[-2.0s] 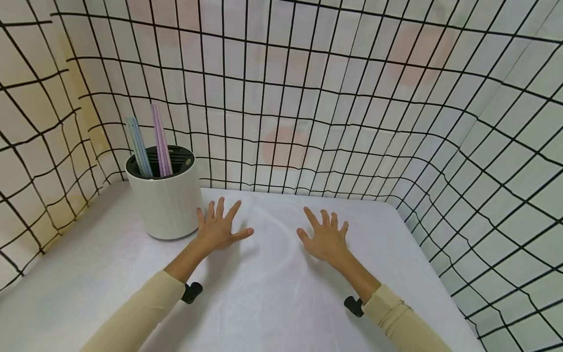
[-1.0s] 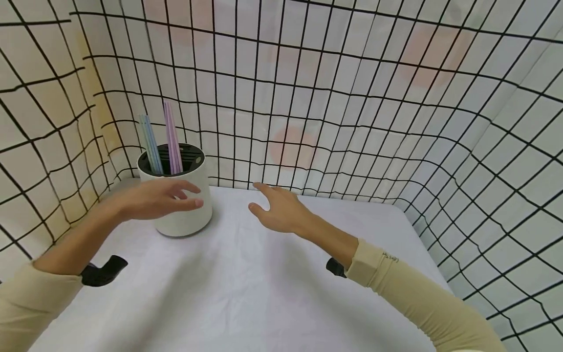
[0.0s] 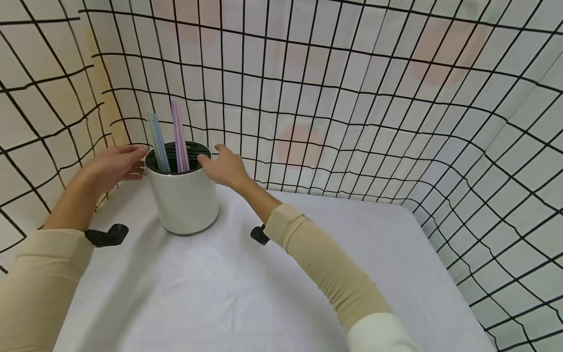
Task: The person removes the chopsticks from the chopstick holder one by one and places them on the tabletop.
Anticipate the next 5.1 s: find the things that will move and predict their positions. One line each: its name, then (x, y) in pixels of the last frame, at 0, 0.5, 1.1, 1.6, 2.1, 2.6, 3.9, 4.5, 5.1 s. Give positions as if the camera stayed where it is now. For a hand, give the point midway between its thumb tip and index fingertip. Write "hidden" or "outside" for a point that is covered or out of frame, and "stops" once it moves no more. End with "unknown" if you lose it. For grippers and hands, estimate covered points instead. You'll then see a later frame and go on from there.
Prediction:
white chopstick holder: (183, 191) (184, 191) (184, 191) (184, 193) (201, 197) (242, 204) (284, 213) stops
left hand: (152, 148) (159, 154) (158, 154) (159, 155) (177, 161) (222, 170) (265, 175) (269, 168) (269, 169)
right hand: (213, 150) (211, 156) (209, 157) (210, 158) (228, 163) (271, 171) (314, 184) stops

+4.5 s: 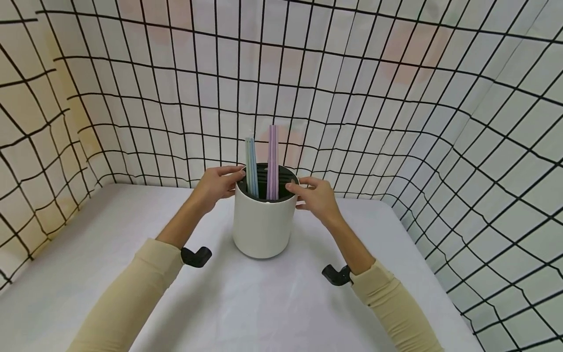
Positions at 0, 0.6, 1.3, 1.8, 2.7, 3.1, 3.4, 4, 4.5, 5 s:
pink chopstick: hidden hidden (276, 163) (276, 163) (276, 164) (280, 157) (286, 147) (323, 132) (363, 164) (386, 198)
right hand: (292, 185) (295, 183) (295, 160) (282, 164) (280, 173) (283, 158) (290, 142) (326, 122) (367, 144) (386, 184)

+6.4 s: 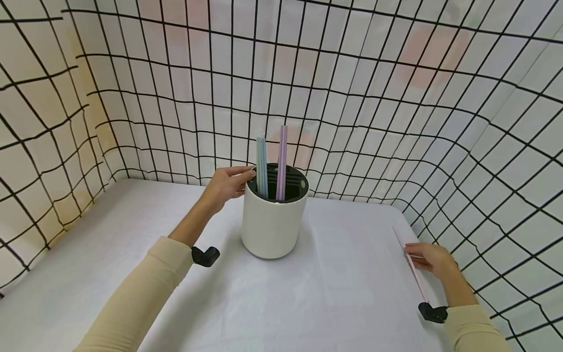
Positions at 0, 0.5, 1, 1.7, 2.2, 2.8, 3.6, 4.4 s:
right hand: (405, 248) (404, 250) (405, 251) (395, 225) (358, 194) (310, 169) (288, 171) (292, 159)

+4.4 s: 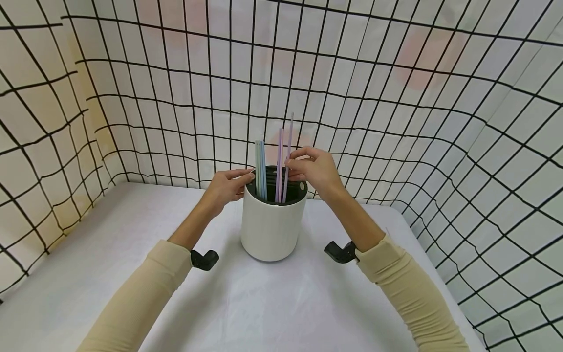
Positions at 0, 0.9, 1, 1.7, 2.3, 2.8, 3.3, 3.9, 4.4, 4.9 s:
purple chopstick: (289, 158) (335, 113) (341, 117) (372, 174) (394, 219) (405, 250) (405, 259) (403, 262) stops
right hand: (291, 161) (337, 107) (343, 110) (374, 158) (393, 203) (401, 232) (401, 247) (399, 249) stops

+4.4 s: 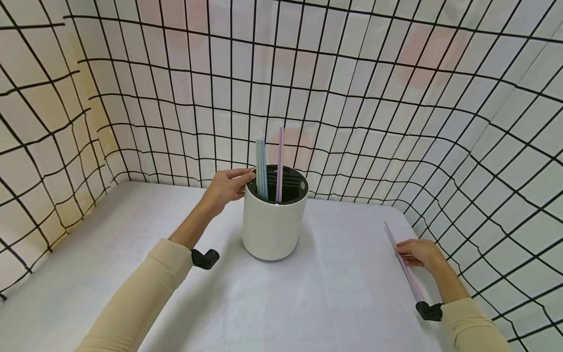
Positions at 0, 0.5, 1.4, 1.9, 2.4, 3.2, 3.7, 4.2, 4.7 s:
pink chopstick: (281, 165) (281, 165) (281, 165) (281, 165) (281, 165) (281, 165) (282, 165) (287, 159) (302, 144)
right hand: (398, 249) (398, 250) (372, 206) (331, 175) (301, 164) (284, 167) (284, 169) (289, 157) (309, 126)

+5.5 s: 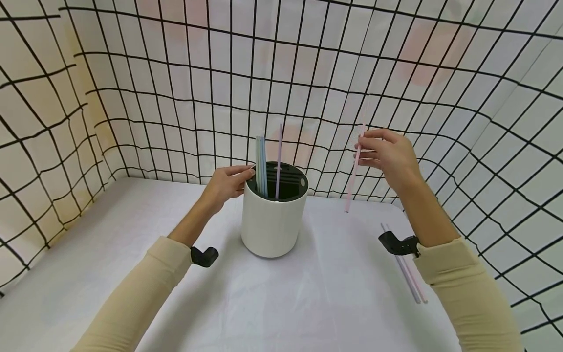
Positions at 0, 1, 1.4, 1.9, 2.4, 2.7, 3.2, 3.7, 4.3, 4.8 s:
pink chopstick: (355, 167) (395, 223) (398, 249) (398, 262) (397, 264) (398, 264) (396, 276) (396, 276) (396, 276) hidden
right hand: (363, 139) (393, 206) (393, 228) (394, 242) (393, 245) (393, 246) (394, 241) (370, 207) (318, 168) (288, 164)

